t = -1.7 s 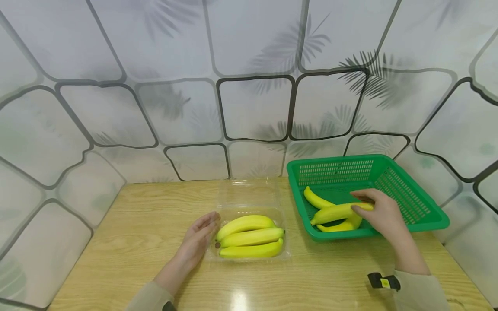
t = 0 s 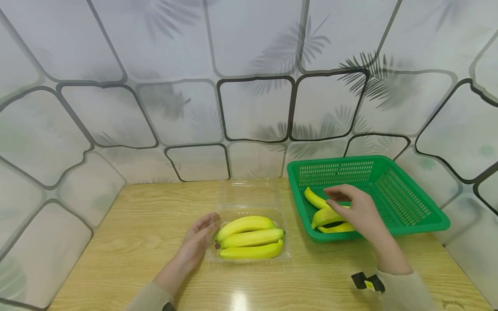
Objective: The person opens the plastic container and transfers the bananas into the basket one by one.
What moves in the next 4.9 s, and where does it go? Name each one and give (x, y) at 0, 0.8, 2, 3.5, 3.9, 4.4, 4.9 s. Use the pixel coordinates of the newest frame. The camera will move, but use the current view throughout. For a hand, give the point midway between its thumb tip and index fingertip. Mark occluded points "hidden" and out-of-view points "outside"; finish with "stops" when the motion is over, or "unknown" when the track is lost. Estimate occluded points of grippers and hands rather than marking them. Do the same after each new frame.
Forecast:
right hand: (325, 197) (308, 205) (291, 221) (271, 236) (268, 240) stops

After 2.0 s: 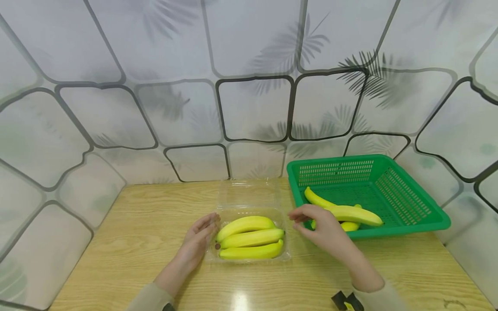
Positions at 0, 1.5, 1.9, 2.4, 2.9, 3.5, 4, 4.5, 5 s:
right hand: (290, 221) (271, 236) (267, 240) (268, 241) (269, 242) (271, 244) (273, 244) (271, 242) (269, 240)

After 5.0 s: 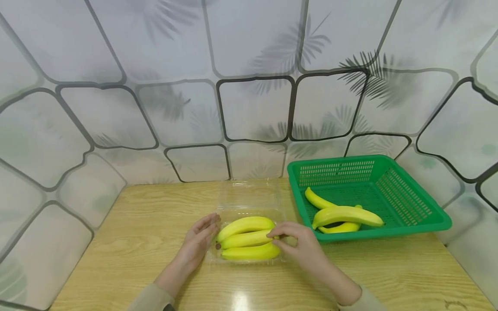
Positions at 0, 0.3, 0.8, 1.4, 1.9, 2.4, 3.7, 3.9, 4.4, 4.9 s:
yellow banana: (253, 252) (253, 250) (252, 237) (271, 216) (287, 205) (303, 199) (342, 203) stops
right hand: (270, 240) (270, 237) (275, 224) (295, 205) (312, 195) (329, 190) (365, 192) (367, 192) stops

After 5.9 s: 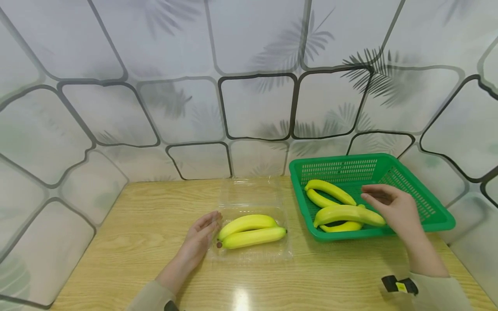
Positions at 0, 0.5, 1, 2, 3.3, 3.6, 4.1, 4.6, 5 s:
right hand: (362, 192) (350, 192) (334, 195) (305, 209) (276, 223) (272, 226) (267, 231) (262, 236) (259, 238)

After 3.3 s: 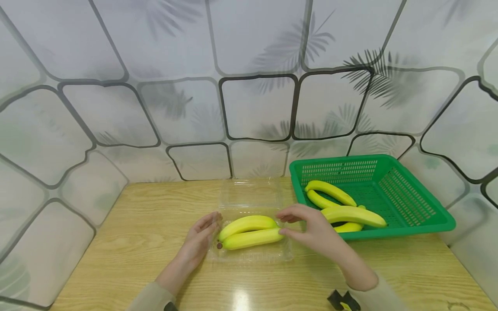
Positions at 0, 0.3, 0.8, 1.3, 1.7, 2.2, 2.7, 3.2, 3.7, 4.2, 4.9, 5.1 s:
right hand: (276, 224) (273, 227) (267, 232) (262, 237) (259, 239) (262, 235) stops

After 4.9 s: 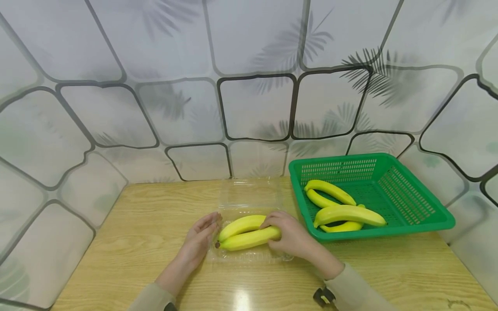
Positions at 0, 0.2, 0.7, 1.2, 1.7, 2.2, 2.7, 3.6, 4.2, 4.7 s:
yellow banana: (252, 238) (252, 239) (251, 237) (249, 235) (254, 225) (269, 213) (290, 205) (320, 197) (338, 197) (348, 199)
right hand: (264, 235) (264, 235) (263, 234) (262, 231) (268, 224) (284, 214) (303, 206) (333, 199) (350, 199) (361, 199)

